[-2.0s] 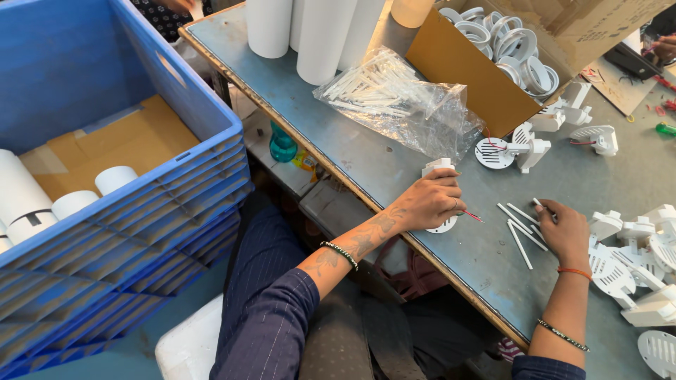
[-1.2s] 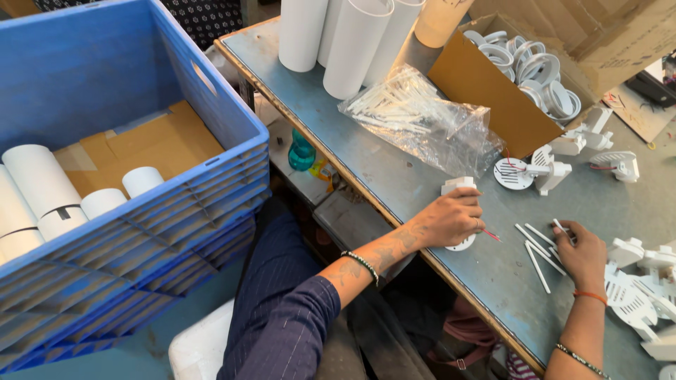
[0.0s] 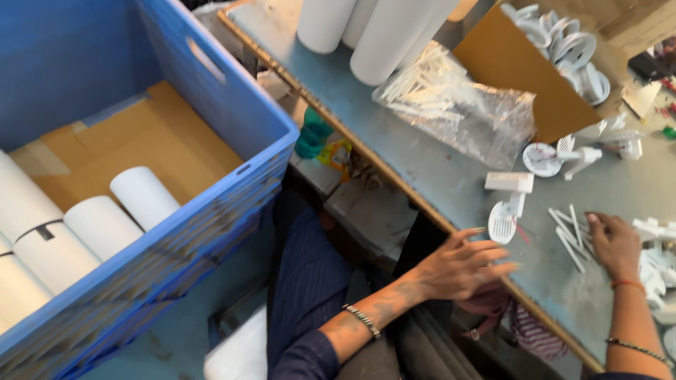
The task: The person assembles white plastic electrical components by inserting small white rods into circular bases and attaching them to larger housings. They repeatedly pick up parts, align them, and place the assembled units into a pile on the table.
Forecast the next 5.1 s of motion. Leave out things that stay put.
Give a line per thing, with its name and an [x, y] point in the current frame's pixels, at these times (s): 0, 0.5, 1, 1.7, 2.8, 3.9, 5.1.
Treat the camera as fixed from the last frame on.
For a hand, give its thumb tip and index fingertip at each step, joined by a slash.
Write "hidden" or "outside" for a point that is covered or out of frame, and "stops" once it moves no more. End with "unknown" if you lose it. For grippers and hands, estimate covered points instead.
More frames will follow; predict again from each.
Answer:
left hand: [487, 269]/[520, 261] [385, 299]/[413, 273] [412, 254]/[423, 241] [455, 275]/[461, 254] [372, 229]/[374, 206] [396, 240]/[397, 220] [500, 242]/[521, 226]
right hand: [581, 200]/[581, 202] [540, 219]/[545, 215] [578, 236]/[576, 228] [462, 249]/[466, 246] [438, 221]/[439, 217] [469, 245]/[469, 242] [613, 205]/[613, 196]

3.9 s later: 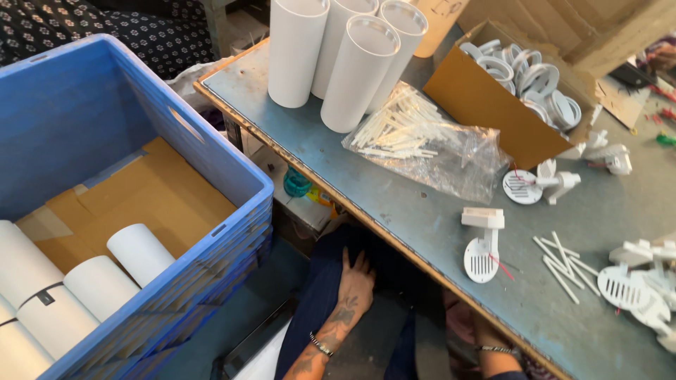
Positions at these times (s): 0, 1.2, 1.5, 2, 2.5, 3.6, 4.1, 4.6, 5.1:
white slotted disc fixture with wires: [483, 246] [486, 247] [479, 244] [485, 228] [485, 210] [484, 214] [460, 213] [451, 216] [471, 216]
small white rod: hidden hidden [566, 240] [558, 224] [530, 234] [547, 246] [553, 244] [550, 240] [560, 232]
left hand: [380, 280]/[381, 260] [480, 280]/[499, 263] [494, 269]/[508, 261] [505, 257]/[519, 250] [503, 232]/[513, 224] [495, 234]/[516, 223] [481, 236]/[488, 231] [471, 237]/[474, 235] [487, 230]/[503, 224]
right hand: [455, 281]/[455, 276] [589, 236]/[589, 227] [571, 241]/[574, 236] [564, 235]/[561, 222] [529, 240]/[529, 226] [524, 237]/[529, 231] [529, 230]/[529, 226] [529, 232]/[525, 230] [565, 228]/[548, 213]

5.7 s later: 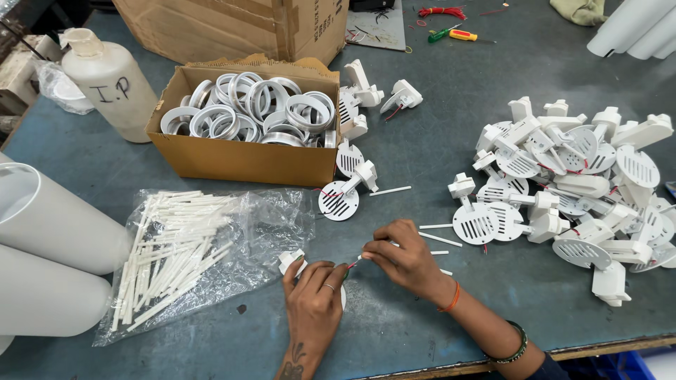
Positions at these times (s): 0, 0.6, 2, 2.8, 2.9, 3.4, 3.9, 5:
white slotted disc fixture with wires: [311, 280] [310, 279] [323, 287] [333, 289] stops
small white rod: [368, 253] [369, 258] [358, 272] [363, 270] [365, 271] [351, 280] [343, 283] hidden
left hand: [338, 276]/[344, 266] [338, 280]/[345, 267] [343, 294]/[345, 249] [334, 296]/[309, 277] [333, 294]/[306, 276] [329, 292]/[302, 276] stops
right hand: [364, 258]/[368, 248] [365, 261]/[368, 253] [360, 277]/[359, 268] [361, 280]/[358, 272] [361, 281]/[358, 275] [352, 294]/[345, 280] [351, 287]/[349, 279] [357, 283]/[356, 269]

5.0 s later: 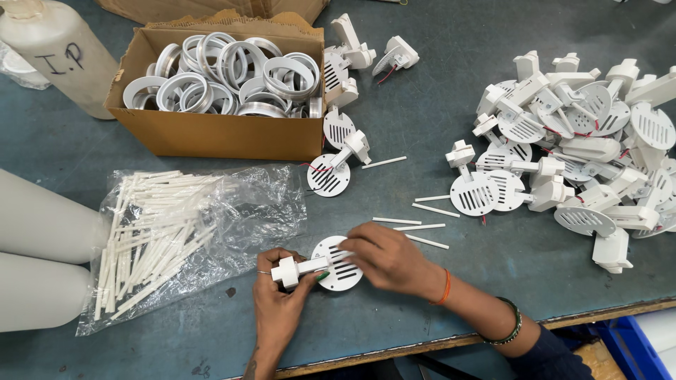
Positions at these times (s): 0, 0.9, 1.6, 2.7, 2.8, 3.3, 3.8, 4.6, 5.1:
white slotted disc fixture with wires: [322, 265] [324, 264] [323, 277] [466, 153] [465, 149] [471, 156] stops
white slotted disc fixture with wires: [336, 168] [336, 168] [336, 168] [336, 168] [336, 168] [339, 162] [394, 222] [298, 262] [284, 275]
small white rod: [384, 161] [384, 161] [384, 161] [384, 161] [384, 161] [384, 161] [389, 182] [379, 186] [359, 229]
left hand: [318, 273]/[293, 257] [317, 273]/[293, 258] [330, 284]/[297, 242] [324, 270]/[322, 250] [325, 262]/[325, 244] [351, 191]/[339, 148] [371, 236]/[400, 219] [307, 247]/[311, 234] [329, 247]/[334, 245]
right hand: [349, 263]/[346, 249] [349, 268]/[340, 237] [341, 291]/[335, 272] [469, 152]/[479, 143] [466, 150]/[473, 142] [385, 196]/[383, 161] [402, 188]/[395, 174] [382, 193]/[374, 185] [348, 253]/[343, 231]

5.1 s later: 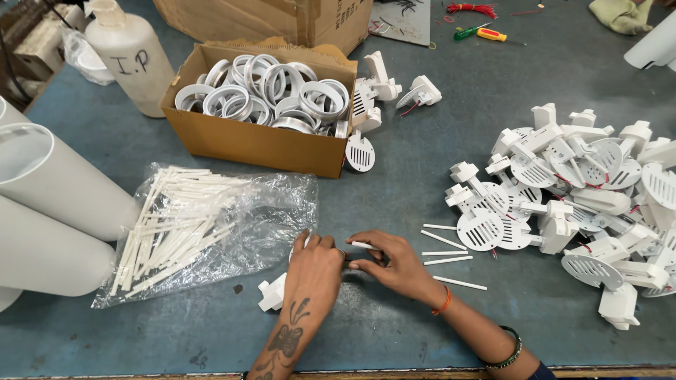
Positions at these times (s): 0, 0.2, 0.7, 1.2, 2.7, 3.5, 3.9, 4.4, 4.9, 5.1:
left hand: [336, 259]/[340, 258] [339, 263]/[342, 264] [348, 259]/[348, 255] [349, 258]/[352, 252] [344, 248]/[350, 244] [346, 251]/[350, 249] [344, 255]/[354, 252] [343, 258]/[356, 253] stops
right hand: [354, 267]/[351, 245] [359, 260]/[355, 254] [356, 259]/[356, 253] [359, 253]/[357, 250] [371, 240]/[368, 232] [369, 248]/[371, 250] [368, 257]/[373, 260] [371, 256]/[372, 255] [371, 258]/[362, 248] [370, 257]/[364, 248]

